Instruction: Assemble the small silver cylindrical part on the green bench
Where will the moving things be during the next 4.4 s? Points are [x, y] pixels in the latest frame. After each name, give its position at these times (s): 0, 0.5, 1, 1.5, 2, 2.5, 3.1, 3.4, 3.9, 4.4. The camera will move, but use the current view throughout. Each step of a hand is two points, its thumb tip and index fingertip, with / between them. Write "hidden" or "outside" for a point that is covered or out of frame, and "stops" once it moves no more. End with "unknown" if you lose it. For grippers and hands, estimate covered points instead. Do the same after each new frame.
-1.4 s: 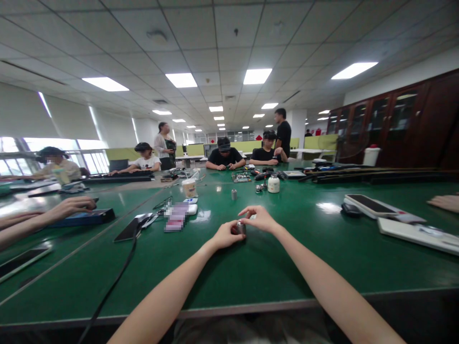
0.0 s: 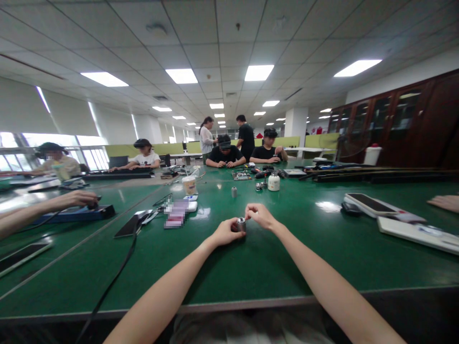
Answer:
right hand: [248, 214]/[247, 218] [241, 220]/[240, 219] [251, 222]/[251, 220] [243, 216]/[242, 216] [241, 218]/[240, 217] [241, 210]/[246, 219] [241, 214]/[246, 221] [241, 220]/[242, 216] [246, 212]/[247, 211] [250, 225]/[250, 223]

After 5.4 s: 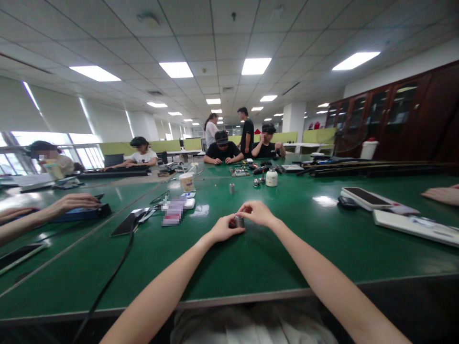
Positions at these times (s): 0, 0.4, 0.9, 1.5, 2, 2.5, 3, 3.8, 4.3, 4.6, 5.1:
right hand: [238, 214]/[239, 214] [236, 214]/[241, 216] [240, 217]/[236, 215] [235, 214]/[236, 211] [235, 213]/[235, 209] [248, 219]/[246, 215] [246, 214]/[245, 206] [236, 211]/[235, 207] [238, 215]/[234, 206] [240, 213]/[237, 205] [246, 212]/[243, 203]

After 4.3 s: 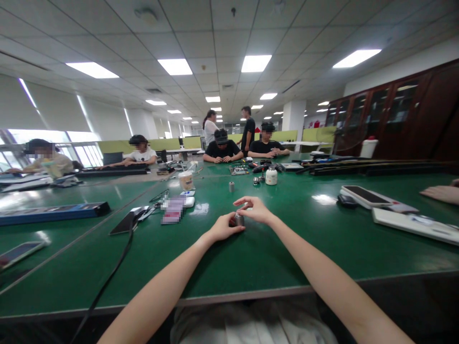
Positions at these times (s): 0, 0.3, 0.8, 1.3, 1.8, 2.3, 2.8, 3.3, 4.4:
right hand: [238, 213]/[234, 204] [240, 212]/[237, 203] [246, 210]/[242, 201] [250, 216]/[244, 207] [239, 213]/[234, 204] [237, 208]/[233, 201] [238, 203]/[235, 201] [240, 205]/[235, 200] [241, 215]/[236, 200]

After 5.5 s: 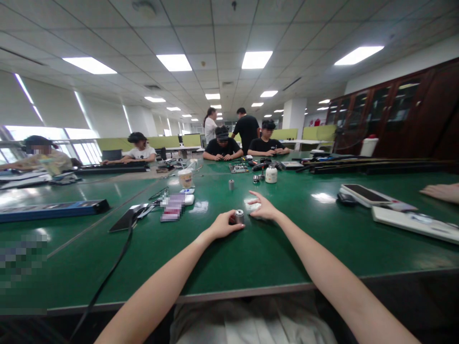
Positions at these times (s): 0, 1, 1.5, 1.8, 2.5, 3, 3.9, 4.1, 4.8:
right hand: [251, 216]/[249, 192] [242, 210]/[246, 177] [242, 211]/[244, 179] [242, 212]/[244, 179] [242, 210]/[247, 178] [255, 213]/[257, 184] [274, 208]/[272, 196] [274, 208]/[271, 198] [272, 210]/[269, 202]

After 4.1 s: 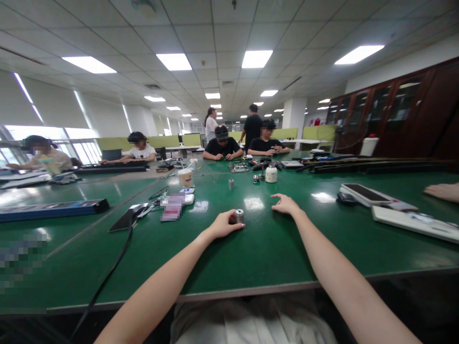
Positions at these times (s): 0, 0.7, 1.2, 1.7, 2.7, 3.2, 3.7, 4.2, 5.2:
right hand: [274, 208]/[271, 198] [272, 209]/[269, 202] [274, 209]/[271, 200] [254, 202]/[252, 194] [239, 212]/[234, 203] [242, 210]/[234, 197] [242, 212]/[236, 193] [241, 211]/[239, 189] [251, 216]/[247, 195]

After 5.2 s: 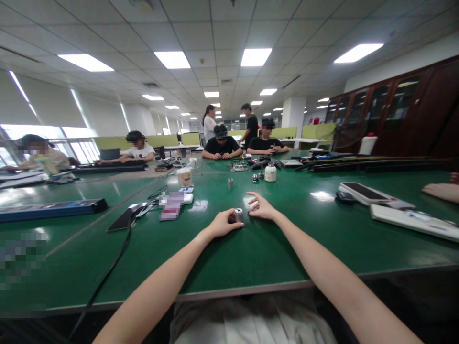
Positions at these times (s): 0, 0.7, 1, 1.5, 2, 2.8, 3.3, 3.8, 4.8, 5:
right hand: [250, 215]/[246, 194] [250, 211]/[247, 191] [245, 205]/[246, 182] [240, 210]/[237, 186] [240, 210]/[237, 187] [239, 210]/[238, 185] [250, 210]/[248, 189] [251, 214]/[248, 193] [240, 209]/[238, 185] [240, 209]/[237, 186]

